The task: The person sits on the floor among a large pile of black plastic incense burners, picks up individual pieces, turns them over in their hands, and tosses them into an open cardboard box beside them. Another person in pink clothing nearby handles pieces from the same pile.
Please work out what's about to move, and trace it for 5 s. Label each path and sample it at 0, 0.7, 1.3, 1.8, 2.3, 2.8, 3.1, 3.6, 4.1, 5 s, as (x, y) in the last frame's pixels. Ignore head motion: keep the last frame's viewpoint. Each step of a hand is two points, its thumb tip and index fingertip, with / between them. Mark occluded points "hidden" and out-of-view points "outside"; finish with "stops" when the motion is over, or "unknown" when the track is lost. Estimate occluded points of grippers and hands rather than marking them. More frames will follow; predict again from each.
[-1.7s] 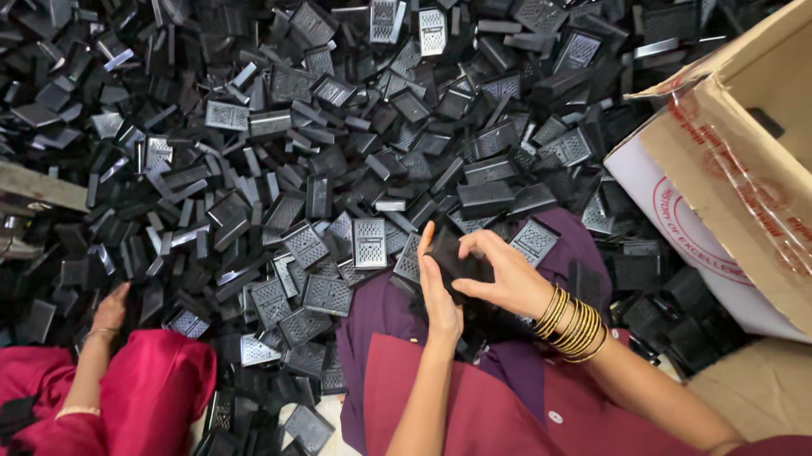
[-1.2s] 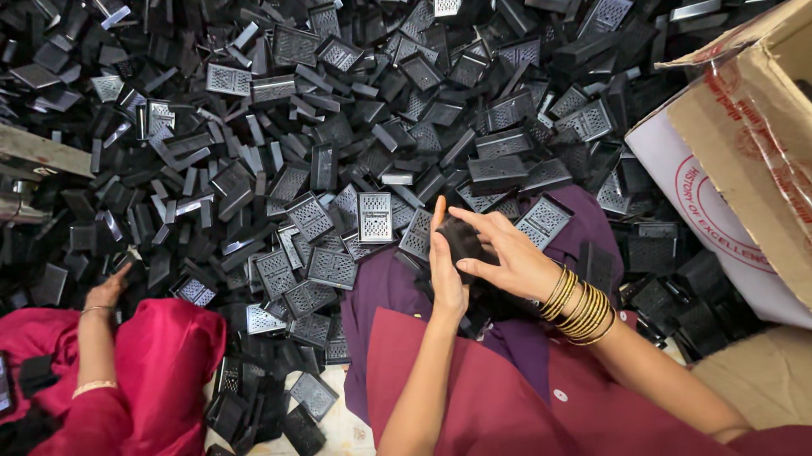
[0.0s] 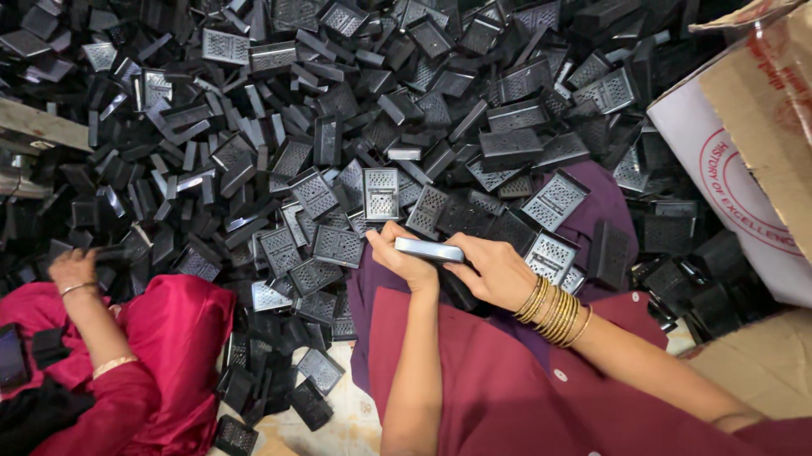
black plastic incense burner: hidden hidden (411, 167) (409, 216) (398, 217) (418, 207) (410, 199) (413, 206) (416, 205) (706, 120)
left hand: (372, 231)/(407, 249) (377, 214)/(394, 197) (384, 199)/(365, 180) (355, 202)/(381, 174) (353, 207)/(382, 180) (372, 202)/(392, 176) (375, 204)/(386, 175) (386, 201)/(401, 175) (378, 206)/(394, 179) (343, 228)/(377, 203)
right hand: (447, 267)/(448, 249) (541, 146)/(523, 120) (432, 184)/(435, 169) (486, 85)/(486, 58) (412, 232)/(412, 196) (426, 244)/(421, 195) (422, 220)/(423, 165) (415, 231)/(407, 172) (423, 233)/(418, 167) (698, 173)/(670, 131)

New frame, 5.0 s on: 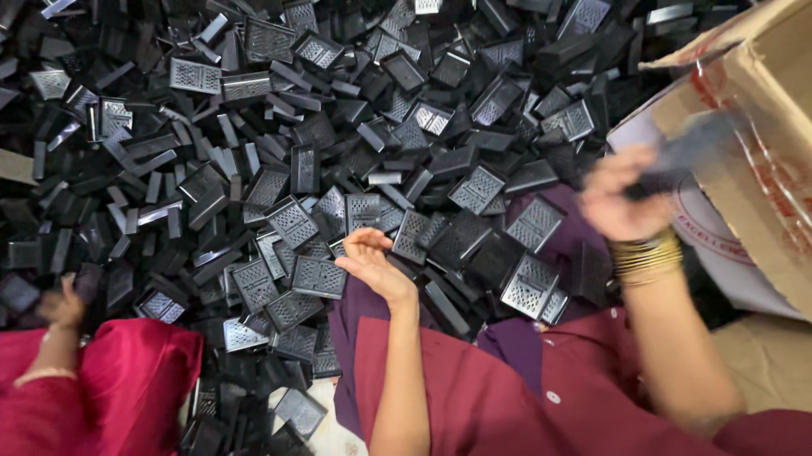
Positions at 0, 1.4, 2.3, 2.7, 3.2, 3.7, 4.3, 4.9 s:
black plastic incense burner: hidden hidden (386, 209) (378, 215) (375, 215) (374, 216) (417, 241) (453, 227)
black plastic incense burner: hidden (477, 134) (430, 249) (432, 190) (419, 215) (421, 233) (442, 254) (446, 261)
left hand: (337, 262)/(370, 235) (357, 234)/(370, 224) (353, 234)/(362, 210) (367, 230)/(386, 206) (366, 233)/(387, 208) (378, 233)/(379, 216) (379, 250)/(395, 204) (435, 232)/(459, 212)
right hand: (683, 198)/(653, 159) (479, 118)/(463, 114) (418, 243)/(417, 229) (442, 197)/(434, 167) (421, 243)/(419, 211) (420, 268)/(418, 219) (431, 281)/(422, 233) (460, 269)/(446, 269)

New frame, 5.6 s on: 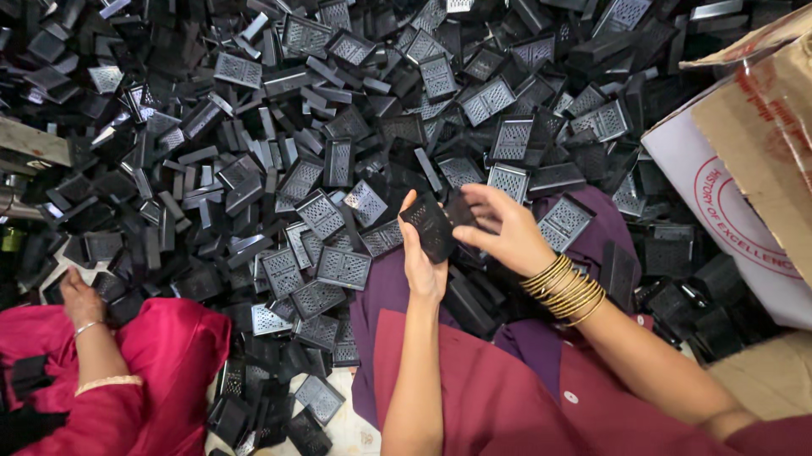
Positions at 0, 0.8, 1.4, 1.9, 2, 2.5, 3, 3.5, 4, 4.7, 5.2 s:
black plastic incense burner: (428, 228) (441, 228) (440, 248) (431, 265) (419, 265) outside hidden hidden hidden hidden hidden
left hand: (404, 222)/(412, 192) (421, 224)/(430, 195) (379, 239)/(414, 239) (377, 245)/(401, 261) (360, 248)/(397, 265) (369, 233)/(382, 218) (414, 200)/(415, 201) (410, 197)/(415, 200) (410, 202)/(415, 205) (415, 200)/(420, 205) (414, 201)/(421, 207)
right hand: (458, 236)/(462, 190) (441, 239)/(436, 194) (450, 266)/(437, 232) (444, 276)/(438, 251) (446, 281)/(438, 255) outside/(741, 70) (491, 111)/(504, 73) (454, 41)/(447, 28) outside (480, 34)/(490, 22) outside

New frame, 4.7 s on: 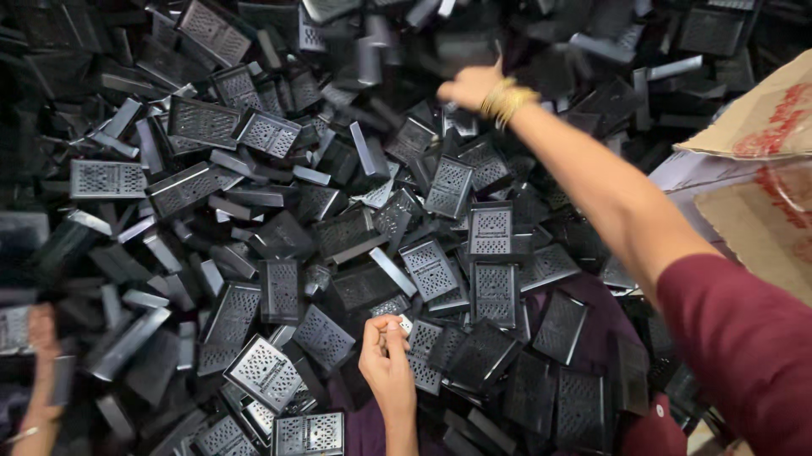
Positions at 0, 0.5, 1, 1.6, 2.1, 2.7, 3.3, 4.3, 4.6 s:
left hand: (393, 323)/(400, 326) (393, 325)/(402, 329) (387, 324)/(386, 307) (358, 328)/(374, 304) (358, 332)/(372, 307) (337, 335)/(357, 306) (337, 330)/(365, 295) (320, 346)/(363, 297) (323, 410)/(346, 353)
right hand: (432, 100)/(438, 80) (466, 53)/(479, 54) (397, 62)/(417, 66) (440, 93)/(446, 95) unknown

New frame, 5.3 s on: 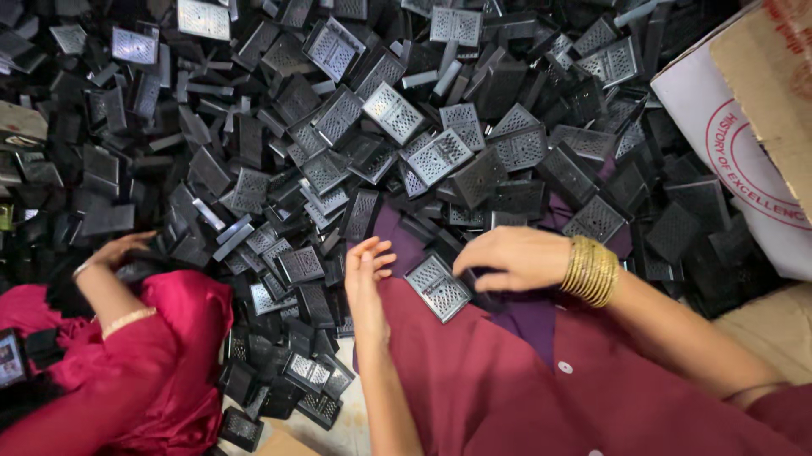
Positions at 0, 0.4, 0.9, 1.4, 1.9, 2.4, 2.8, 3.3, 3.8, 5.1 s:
black plastic incense burner: hidden hidden (423, 147) (421, 167) (419, 164) (421, 164) (428, 162) (430, 161) (424, 171) (421, 175)
left hand: (369, 243)/(379, 230) (447, 166)/(432, 135) (431, 149)/(402, 117) (390, 162)/(404, 136) (394, 156)/(398, 132) (390, 157)/(405, 130) (403, 151)/(412, 128) (404, 149)/(413, 128) (392, 157)/(414, 135) (386, 158)/(421, 142)
right hand: (482, 285)/(463, 270) (469, 229)/(470, 231) (475, 205)/(472, 212) (486, 188)/(479, 195) (489, 183)/(482, 191) (491, 182)/(484, 191) (493, 180)/(487, 189) (556, 61)/(543, 40) (604, 108)/(621, 81) outside

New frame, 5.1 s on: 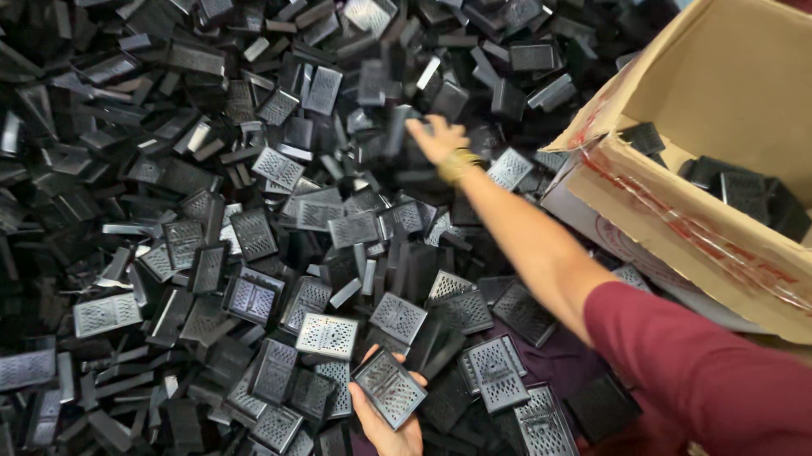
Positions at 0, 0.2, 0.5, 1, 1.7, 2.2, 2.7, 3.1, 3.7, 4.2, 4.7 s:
black plastic incense burner: (390, 388) (387, 390) (391, 391) (390, 385) (389, 387) (390, 384) (397, 411) (398, 394) (399, 393) outside outside
left hand: (348, 390)/(376, 351) (348, 390)/(376, 352) (350, 388)/(377, 351) (352, 383)/(379, 347) (352, 381)/(381, 348) (353, 379)/(383, 347) (348, 388)/(366, 365) (353, 380)/(382, 351) (349, 395)/(371, 366) outside outside
right hand: (404, 123)/(430, 110) (301, 208)/(304, 193) (333, 219)/(332, 208) (398, 144)/(418, 129) (474, 123)/(502, 129) (399, 145)/(403, 151) (379, 250)/(355, 237) (439, 151)/(464, 137) (358, 230)/(347, 234) (404, 300)/(385, 296) (407, 176)/(428, 162)

